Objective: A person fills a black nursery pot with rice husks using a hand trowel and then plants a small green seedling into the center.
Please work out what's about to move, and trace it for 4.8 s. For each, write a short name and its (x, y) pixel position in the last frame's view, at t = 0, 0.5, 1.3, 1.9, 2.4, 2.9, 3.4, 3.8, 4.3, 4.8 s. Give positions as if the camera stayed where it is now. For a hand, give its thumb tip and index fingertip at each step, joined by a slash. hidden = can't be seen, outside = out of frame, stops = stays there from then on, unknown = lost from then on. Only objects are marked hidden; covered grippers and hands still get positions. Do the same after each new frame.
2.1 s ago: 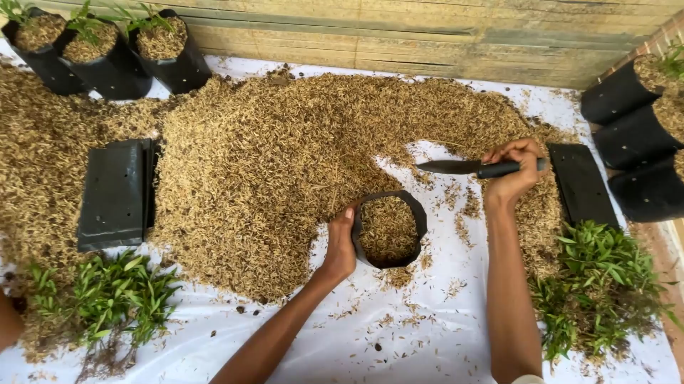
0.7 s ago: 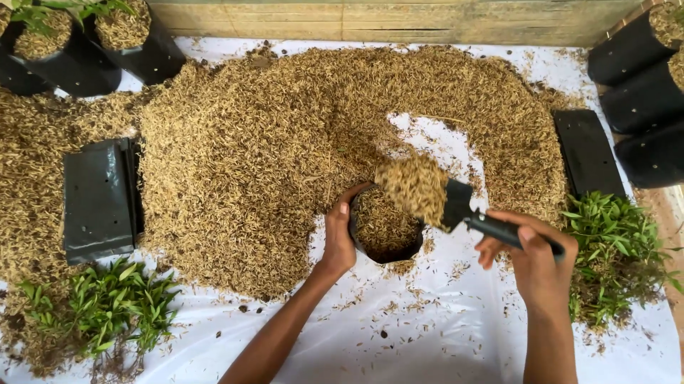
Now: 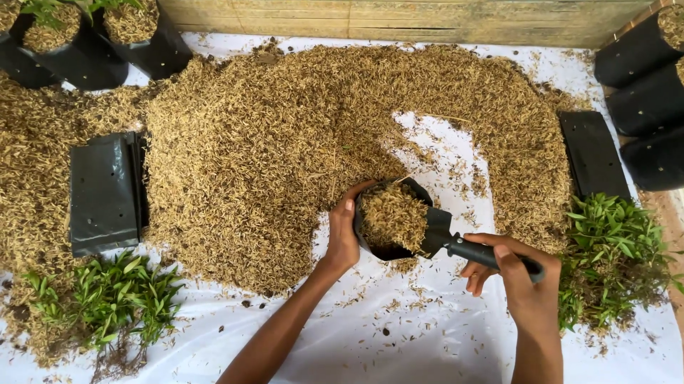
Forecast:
black hand trowel: (449, 243) (440, 244) (439, 239) (435, 204) (433, 194) (437, 179) (432, 178) (413, 181) (411, 185) (400, 193)
right hand: (498, 249)/(475, 236) (450, 269)/(456, 239) (441, 268)/(441, 249) (433, 166)/(439, 202) (460, 147)/(453, 185) (478, 126)/(472, 166) (469, 120)/(474, 162) (422, 127)/(432, 166) (422, 131)/(427, 173) (400, 150)/(398, 193)

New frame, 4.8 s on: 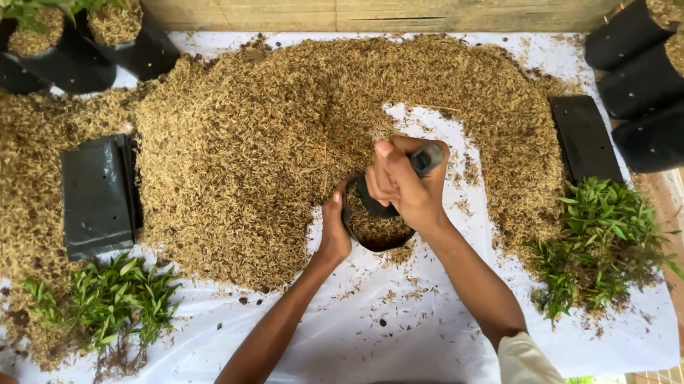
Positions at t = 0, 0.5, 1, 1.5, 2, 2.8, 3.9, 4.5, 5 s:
black hand trowel: (387, 188) (392, 202) (401, 214) (417, 217) (428, 202) (431, 195) (426, 175) (502, 180) (532, 183)
left hand: (342, 188)/(365, 170) (342, 195)/(372, 175) (340, 209)/(369, 177) (345, 203)/(375, 177) (350, 203)/(378, 177) (350, 201)/(376, 175) (352, 199)/(375, 174) (349, 197)/(376, 175) (349, 205)/(377, 177)
right hand: (384, 145)/(385, 188) (387, 163)/(390, 205) (380, 186)/(396, 227) (401, 186)/(422, 230) (413, 175)/(429, 211) (421, 165)/(442, 206) (424, 130)/(440, 171) (554, 177)/(552, 166) (569, 183)/(584, 193)

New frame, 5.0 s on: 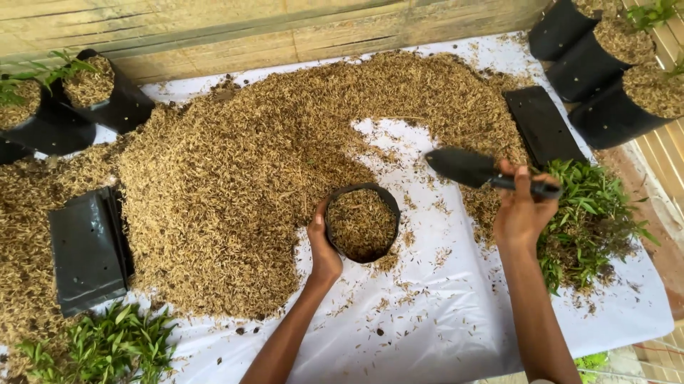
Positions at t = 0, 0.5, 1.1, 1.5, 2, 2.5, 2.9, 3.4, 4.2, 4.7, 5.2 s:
black hand trowel: (489, 175) (398, 146) (355, 146) (389, 135) (418, 200) (426, 219) (417, 202) (383, 189) (364, 190) (336, 205) (348, 209)
left hand: (317, 219)/(344, 190) (312, 212)/(340, 188) (316, 219)/(338, 195) (314, 220)/(335, 196) (310, 225)/(336, 196) (311, 225)/(336, 193) (310, 219)/(334, 191) (315, 218)/(335, 192) (311, 215)/(334, 191) (308, 220)/(340, 214) (308, 209)/(329, 187)
right hand: (521, 170)/(536, 178) (405, 152)/(411, 147) (366, 142)/(367, 138) (411, 124)/(408, 119) (438, 184)/(433, 172) (453, 203)/(455, 199) (438, 176)/(449, 217) (384, 147)/(402, 197) (347, 158)/(379, 195) (301, 199)/(319, 216) (316, 196)/(325, 217)

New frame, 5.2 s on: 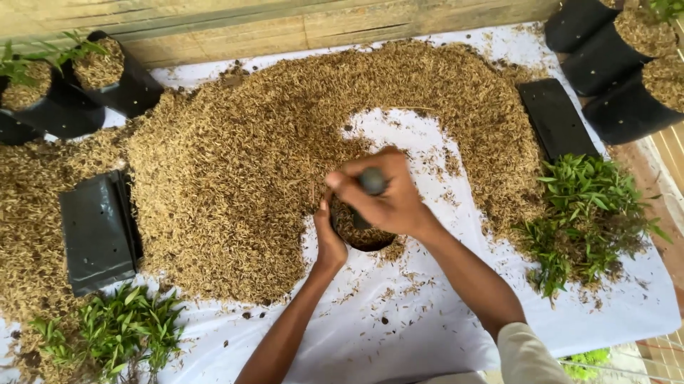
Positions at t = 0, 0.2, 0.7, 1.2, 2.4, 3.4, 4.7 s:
black hand trowel: (367, 197) (455, 187) (503, 221) (446, 179) (452, 201) (439, 226) (461, 195)
left hand: (324, 198)/(344, 178) (324, 208)/(353, 181) (334, 201)/(360, 179) (327, 199)/(359, 176) (330, 207)/(354, 183) (329, 209)/(353, 187) (328, 215)/(353, 179)
right hand: (335, 183)/(343, 204) (503, 169)/(493, 196) (537, 208)/(531, 195) (471, 166)/(466, 178) (495, 179)/(480, 195) (478, 206)/(462, 223) (482, 170)/(488, 174)

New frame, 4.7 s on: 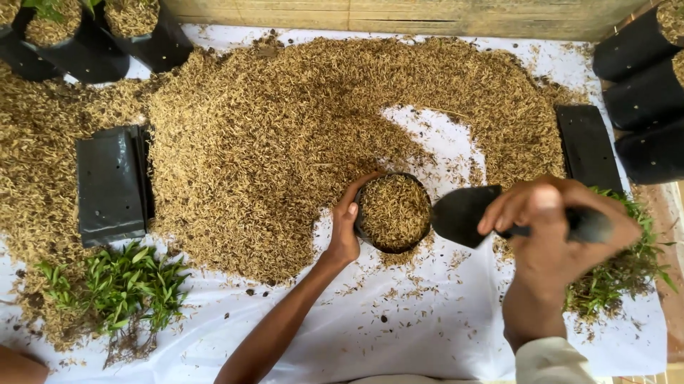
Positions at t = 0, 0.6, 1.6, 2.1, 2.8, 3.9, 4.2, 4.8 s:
black hand trowel: (507, 219) (433, 176) (398, 177) (393, 184) (412, 205) (425, 211) (424, 204) (469, 219)
left hand: (353, 209)/(380, 173) (355, 199)/(383, 171) (341, 185)/(370, 170) (343, 185)/(366, 169) (350, 202)/(376, 177) (396, 265)/(367, 178) (405, 260)/(373, 176) (410, 257)/(380, 178)
right hand: (537, 198)/(542, 202) (426, 133)/(427, 175) (372, 149)/(384, 179) (367, 159)/(380, 189) (391, 176)/(401, 215) (406, 175)/(411, 213) (409, 164)/(419, 210) (475, 187)/(478, 235)

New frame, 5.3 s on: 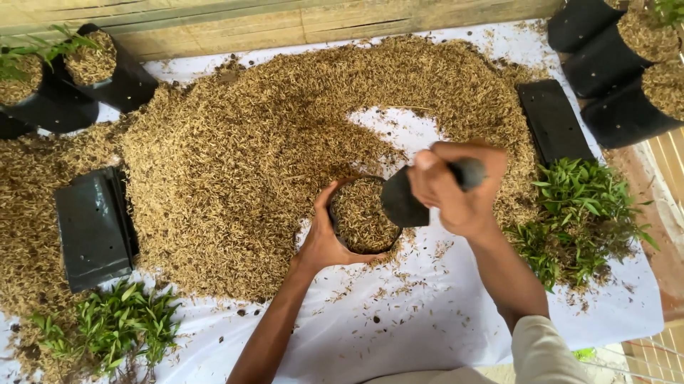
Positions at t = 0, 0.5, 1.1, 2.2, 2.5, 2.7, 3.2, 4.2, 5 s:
black hand trowel: (426, 190) (420, 190) (402, 172) (356, 183) (390, 188) (376, 200) (364, 194) (384, 226) (399, 191)
left hand: (384, 255)/(342, 184) (379, 255)/(342, 185) (375, 253)/(346, 181) (370, 250)/(342, 177) stops
right hand: (424, 157)/(435, 204) (412, 160)/(435, 209) (389, 134)/(394, 161) (336, 146)/(346, 180) (388, 145)/(402, 195) (350, 164)/(372, 203) (336, 163)/(359, 199) (374, 203)/(388, 236) (396, 155)/(414, 205)

